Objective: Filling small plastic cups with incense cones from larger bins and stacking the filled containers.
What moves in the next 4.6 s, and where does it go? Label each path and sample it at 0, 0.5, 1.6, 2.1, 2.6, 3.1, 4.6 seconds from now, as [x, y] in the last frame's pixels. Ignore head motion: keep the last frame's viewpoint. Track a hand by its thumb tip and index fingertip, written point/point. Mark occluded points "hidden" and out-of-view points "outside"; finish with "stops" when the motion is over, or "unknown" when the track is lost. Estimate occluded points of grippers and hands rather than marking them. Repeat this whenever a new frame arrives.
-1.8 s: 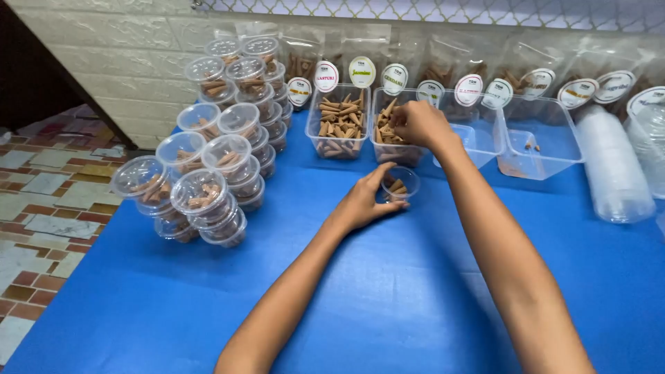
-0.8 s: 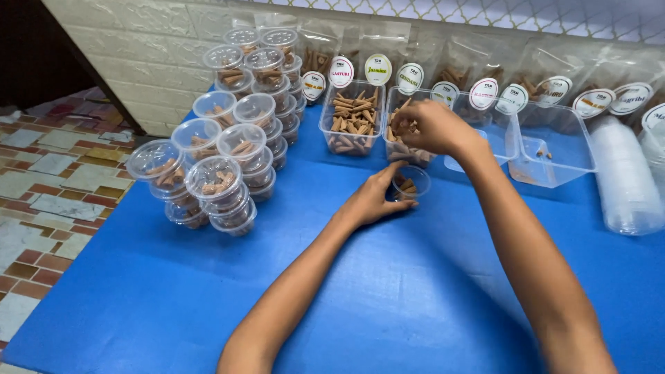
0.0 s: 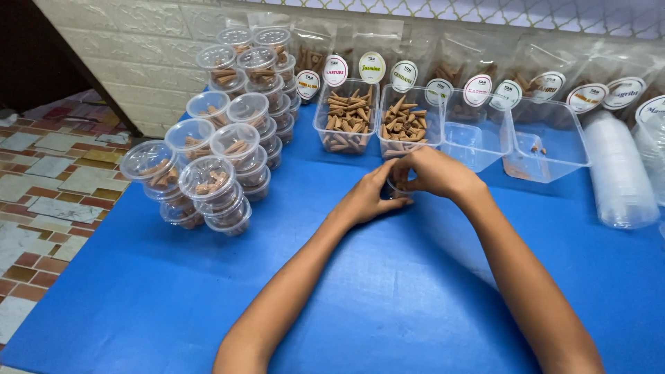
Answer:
small clear plastic cup: [399, 185] [398, 185] [406, 183] [404, 182] [399, 188] [396, 187] [598, 228]
left hand: [409, 204]/[403, 159] [410, 205]/[403, 159] [408, 204]/[404, 161] [408, 201]/[403, 158] [409, 206]/[403, 159] [408, 205]/[404, 159] [604, 249]/[584, 204]
right hand: [406, 186]/[395, 179] [406, 187]/[398, 182] [391, 134]/[390, 134] [400, 122]/[403, 118] [400, 185]/[395, 182] [402, 189]/[395, 190] outside

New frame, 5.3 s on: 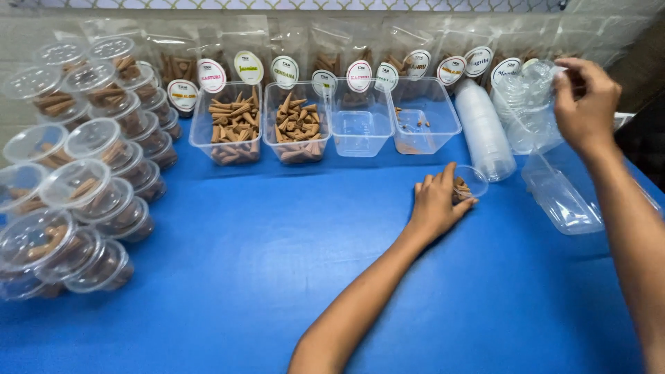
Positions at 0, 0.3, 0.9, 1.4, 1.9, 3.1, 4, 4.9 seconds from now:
small clear plastic cup: [465, 186] [440, 188] [338, 215] [338, 226] stops
round clear plastic lid: [540, 79] [487, 148] [361, 182] [352, 190] [355, 192] [341, 215] [343, 197] [341, 214]
left hand: [475, 202]/[455, 164] [451, 206]/[432, 165] [348, 240]/[339, 190] [342, 183]/[338, 182] [348, 189]/[346, 187] [340, 209]/[338, 213] [333, 193]/[334, 192] [341, 203]/[340, 207]
right hand: [561, 74]/[555, 63] [495, 137]/[495, 126] [377, 179]/[384, 165] [368, 197]/[380, 173] [367, 203]/[358, 214] [357, 191]/[354, 201] [361, 188]/[357, 203] [341, 201]/[342, 200]

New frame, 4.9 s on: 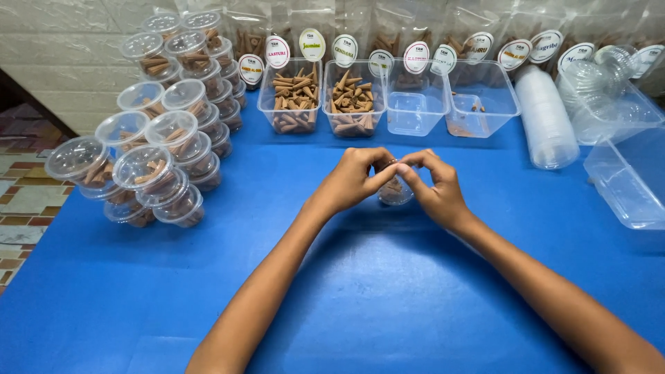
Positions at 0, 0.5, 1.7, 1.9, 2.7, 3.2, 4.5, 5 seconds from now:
small clear plastic cup: [394, 191] [394, 182] [386, 184] [383, 189] [378, 184] [385, 186] [379, 179] [397, 159]
round clear plastic lid: [396, 179] [446, 139] [388, 173] [385, 180] [380, 174] [389, 178] [380, 171] [399, 154]
left hand: [398, 166]/[396, 171] [404, 209]/[383, 136] [401, 198]/[382, 137] [398, 202]/[385, 148] [397, 203]/[386, 165] [396, 202]/[380, 165] [386, 182]/[374, 156] [406, 182]/[375, 132]
right hand: [397, 167]/[398, 167] [461, 132]/[470, 123] [394, 188]/[382, 169] [388, 195]/[374, 172] [383, 189]/[375, 168] [382, 197]/[382, 173] [382, 195]/[381, 184] [402, 153]/[397, 154]

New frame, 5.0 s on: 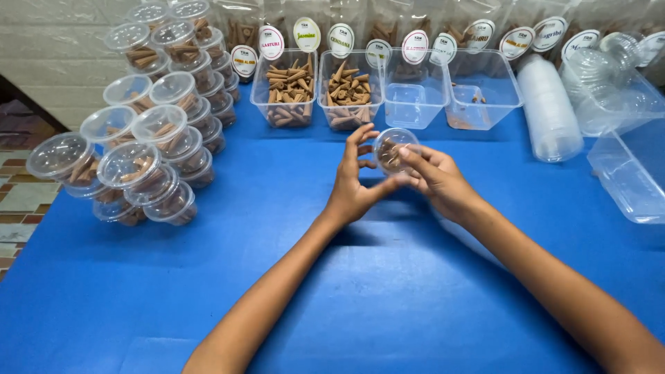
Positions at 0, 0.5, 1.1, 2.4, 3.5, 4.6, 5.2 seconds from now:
small clear plastic cup: [395, 154] [398, 156] [395, 157] [161, 54] [157, 64] stops
round clear plastic lid: [397, 149] [398, 151] [396, 151] [157, 44] [150, 55] stops
left hand: [404, 178]/[371, 126] [395, 152]/[383, 133] [395, 150]/[383, 137] [184, 37]/[127, 40] [176, 41]/[104, 26] [501, 170]/[495, 164] [474, 186]/[463, 129]
right hand: [399, 148]/[394, 148] [399, 151]/[397, 147] [400, 153]/[395, 150] [379, 181]/[372, 171] [338, 172]/[334, 162] [575, 138]/[564, 132] [485, 137]/[474, 122]

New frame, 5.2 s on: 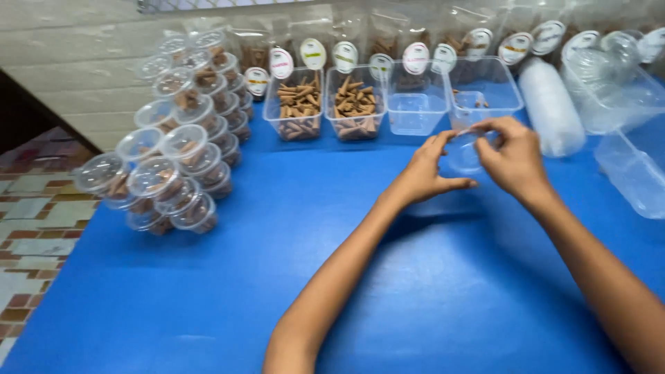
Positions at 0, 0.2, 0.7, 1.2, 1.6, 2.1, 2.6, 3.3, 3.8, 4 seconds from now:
small clear plastic cup: [468, 152] [404, 154] [348, 165] [354, 161] [353, 160] [353, 159] [353, 167] stops
left hand: [473, 187]/[461, 134] [416, 175]/[401, 139] [366, 176]/[345, 154] stops
right hand: [483, 140]/[471, 127] [409, 143]/[401, 132] [347, 127]/[348, 116] [342, 116]/[342, 111] [341, 122]/[342, 116] [333, 118]/[332, 112] [342, 156]/[346, 145] [351, 166]/[348, 161] [357, 161]/[352, 158] [355, 160]/[351, 156]

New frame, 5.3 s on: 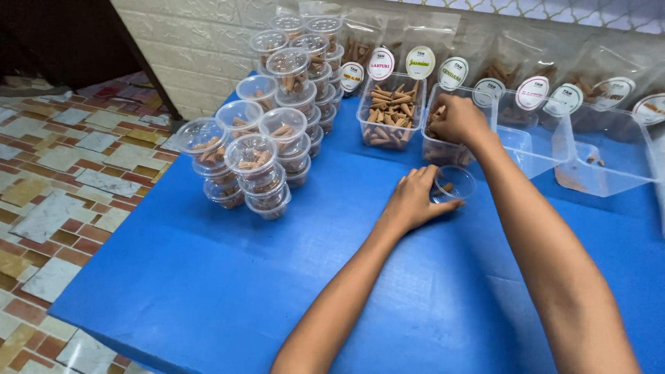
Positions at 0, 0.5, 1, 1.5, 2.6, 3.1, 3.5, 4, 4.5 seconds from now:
right hand: [429, 127]/[434, 114] [458, 182]/[451, 180] [451, 195]/[447, 187] [451, 192]/[447, 183] [437, 120]/[441, 110] [462, 190]/[445, 179] [455, 193]/[438, 186] [452, 194]/[443, 194] [452, 191]/[446, 191]

